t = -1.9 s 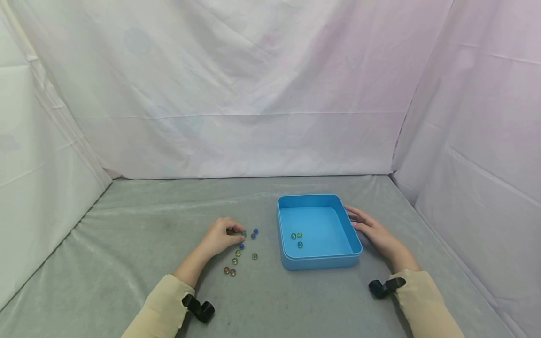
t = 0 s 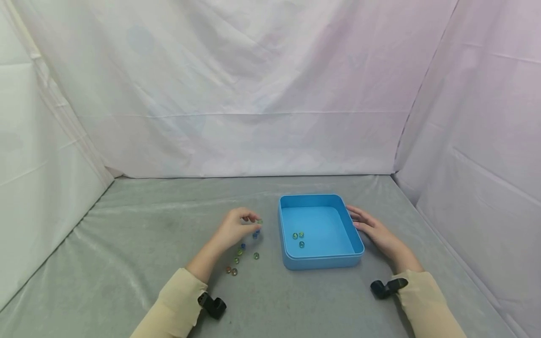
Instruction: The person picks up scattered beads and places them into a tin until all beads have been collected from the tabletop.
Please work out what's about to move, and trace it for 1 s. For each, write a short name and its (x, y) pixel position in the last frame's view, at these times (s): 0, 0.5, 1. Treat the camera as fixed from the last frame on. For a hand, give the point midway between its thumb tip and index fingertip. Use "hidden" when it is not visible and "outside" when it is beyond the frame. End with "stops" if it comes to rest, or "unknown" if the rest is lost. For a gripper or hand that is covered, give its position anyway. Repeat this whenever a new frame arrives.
green glass bead: (260, 222) (275, 222) hidden
left hand: (261, 226) (276, 225) unknown

